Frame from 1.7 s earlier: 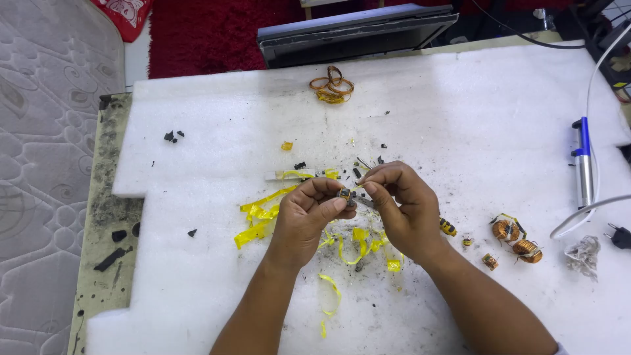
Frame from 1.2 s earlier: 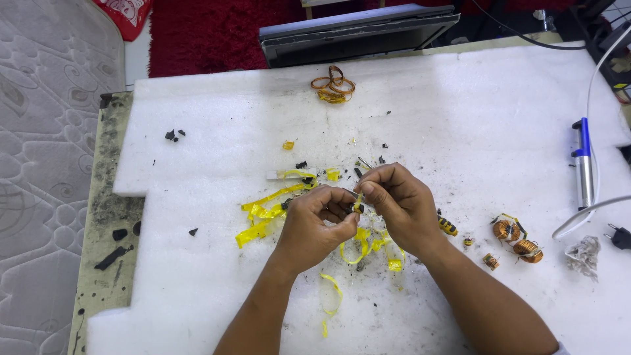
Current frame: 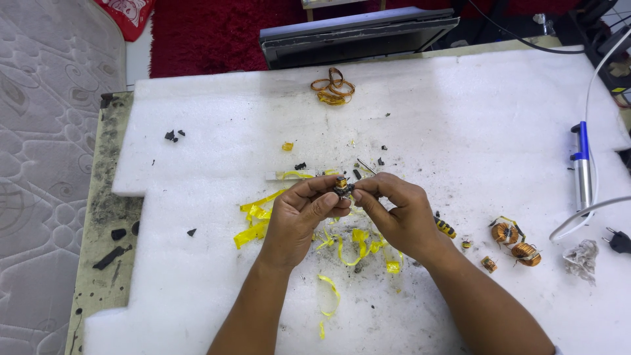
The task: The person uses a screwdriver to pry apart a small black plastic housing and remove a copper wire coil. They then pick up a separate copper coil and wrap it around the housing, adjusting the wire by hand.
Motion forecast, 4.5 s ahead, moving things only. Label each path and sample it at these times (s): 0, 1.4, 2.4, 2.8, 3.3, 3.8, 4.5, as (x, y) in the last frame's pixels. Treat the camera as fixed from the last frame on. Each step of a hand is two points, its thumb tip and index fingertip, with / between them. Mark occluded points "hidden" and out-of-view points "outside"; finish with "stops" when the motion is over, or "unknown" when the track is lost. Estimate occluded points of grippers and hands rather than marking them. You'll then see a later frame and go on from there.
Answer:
small black housing with copper coil: (342, 186) (336, 182) (323, 176) (308, 164) (318, 175) (318, 176) (332, 179)
black and yellow screwdriver: (440, 224) (440, 224) (394, 185) (381, 172) (356, 199) (352, 200) (374, 202)
left hand: (332, 196)/(338, 179) (333, 190)/(332, 173) (312, 183)/(314, 176) (297, 175)/(296, 158) (316, 187)/(314, 162) (318, 189)/(315, 170) (326, 187)/(324, 175)
right hand: (357, 191)/(352, 187) (366, 189)/(360, 173) (396, 191)/(398, 187) (384, 177)/(376, 167) (359, 209)/(341, 181) (355, 208)/(335, 185) (358, 199)/(343, 181)

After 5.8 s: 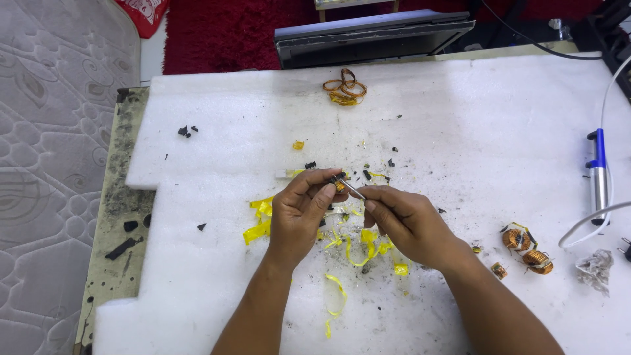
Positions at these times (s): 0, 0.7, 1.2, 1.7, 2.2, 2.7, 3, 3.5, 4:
small black housing with copper coil: (338, 182) (341, 190) (343, 195) (339, 202) (341, 200) (340, 192) (340, 193) (335, 199) (335, 191)
black and yellow screwdriver: (368, 202) (374, 205) (400, 208) (377, 207) (377, 206) (376, 205) (388, 206) (390, 212) (378, 214)
left hand: (329, 186)/(338, 172) (345, 202)/(344, 176) (345, 207)/(348, 184) (345, 214)/(347, 190) (346, 211)/(347, 187) (342, 203)/(349, 179) (341, 204)/(347, 182) (341, 208)/(343, 187) (343, 199)/(344, 180)
right hand: (371, 204)/(357, 190) (379, 207)/(356, 187) (389, 209)/(363, 196) (380, 209)/(359, 195) (373, 207)/(352, 194) (376, 208)/(352, 186) (381, 206)/(353, 189) (378, 214)/(339, 193) (363, 205)/(338, 180)

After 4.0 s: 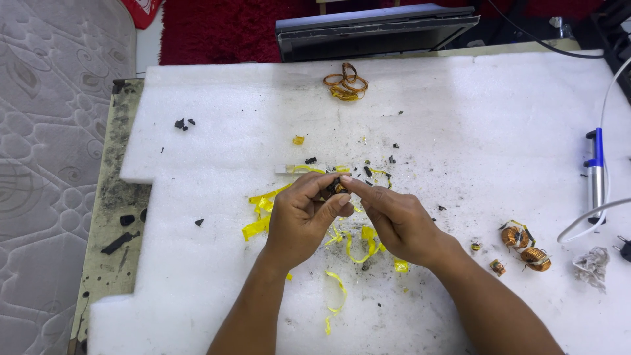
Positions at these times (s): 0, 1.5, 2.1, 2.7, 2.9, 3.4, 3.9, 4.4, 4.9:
small black housing with copper coil: (336, 187) (341, 190) (344, 187) (349, 191) (351, 193) (344, 186) (342, 194) (348, 195) (343, 192)
black and yellow screwdriver: (380, 211) (371, 208) (367, 203) (369, 210) (367, 221) (367, 206) (386, 198) (394, 202) (401, 204)
left hand: (345, 196)/(346, 176) (344, 199)/(346, 177) (345, 198)/(348, 175) (351, 201)/(351, 175) (355, 203)/(354, 176) (347, 195)/(350, 174) (349, 203)/(350, 181) stops
right hand: (365, 202)/(340, 176) (370, 208)/(348, 180) (369, 207)/(351, 178) (373, 213)/(358, 181) (375, 213)/(361, 179) (373, 205)/(354, 175) (373, 200)/(360, 193) (374, 201)/(356, 183) (377, 202)/(355, 187)

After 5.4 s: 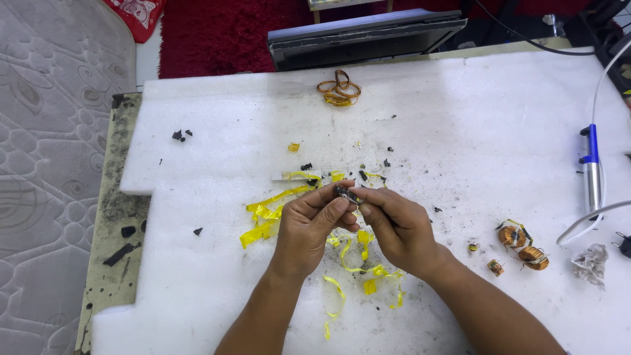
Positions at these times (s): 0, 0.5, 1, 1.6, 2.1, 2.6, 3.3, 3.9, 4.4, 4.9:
small black housing with copper coil: (342, 192) (343, 192) (336, 182) (355, 191) (355, 207) (345, 195) (357, 207) (349, 198) (354, 200) (349, 193)
black and yellow screwdriver: (366, 206) (359, 210) (393, 175) (448, 196) stops
left hand: (343, 201)/(352, 185) (343, 201)/(353, 183) (330, 191)/(337, 170) (357, 202)/(354, 181) (355, 216)/(360, 193) (350, 207)/(339, 186) (357, 221)/(353, 201) (356, 212)/(345, 193) (355, 210)/(347, 191) (349, 206)/(348, 181)
right hand: (363, 205)/(351, 185) (366, 207)/(354, 191) (399, 169)/(389, 159) (367, 196)/(368, 192) (366, 200)/(367, 202) (362, 212)/(366, 216) (378, 193)/(378, 199) (366, 219)/(375, 222) (362, 211)/(362, 210) (386, 179)/(382, 175)

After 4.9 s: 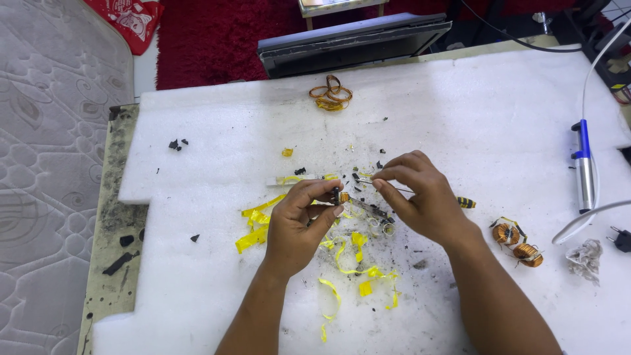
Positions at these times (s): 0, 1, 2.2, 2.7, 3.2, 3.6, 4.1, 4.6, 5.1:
black and yellow screwdriver: (414, 192) (367, 209) (350, 214) (355, 213) (358, 211) (364, 212) (347, 209) (343, 216) (355, 207)
left hand: (340, 209)/(338, 184) (338, 213)/(339, 189) (331, 206)/(336, 186) (332, 205)/(337, 188) (329, 200)/(334, 177) (328, 201)/(336, 182) (325, 197)/(332, 178) (327, 194)/(336, 180) (331, 203)/(331, 179)
right hand: (376, 181)/(372, 177) (369, 206)/(362, 202) (364, 214)/(338, 195) (363, 209)/(338, 195) (361, 212)/(335, 184) (368, 215)/(343, 190) (360, 214)/(341, 184) (358, 209)/(334, 182) (365, 211)/(344, 184)

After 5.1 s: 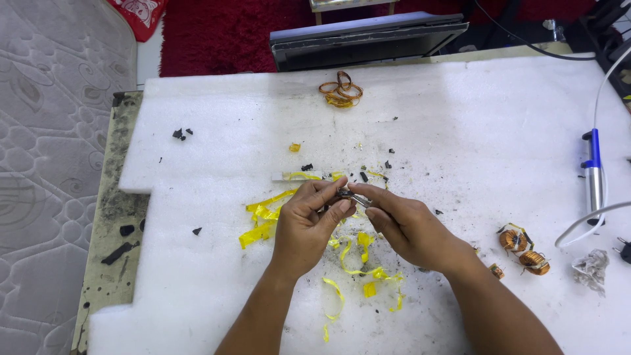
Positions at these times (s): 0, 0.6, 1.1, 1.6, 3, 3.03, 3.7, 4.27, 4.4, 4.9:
left hand: (342, 202)/(342, 178) (345, 201)/(346, 179) (349, 203)/(349, 190) (350, 200)/(350, 188) (356, 208)/(345, 186) (356, 208)/(344, 186) (350, 205)/(344, 182) (351, 209)/(353, 186) (352, 209)/(352, 186) (359, 208)/(352, 188)
right hand: (374, 212)/(354, 184) (366, 213)/(353, 179) (368, 214)/(354, 186) (371, 210)/(356, 182) (366, 215)/(356, 188) (366, 215)/(356, 187) (373, 208)/(361, 178) (376, 214)/(361, 186) (377, 213)/(361, 187) (375, 211)/(364, 192)

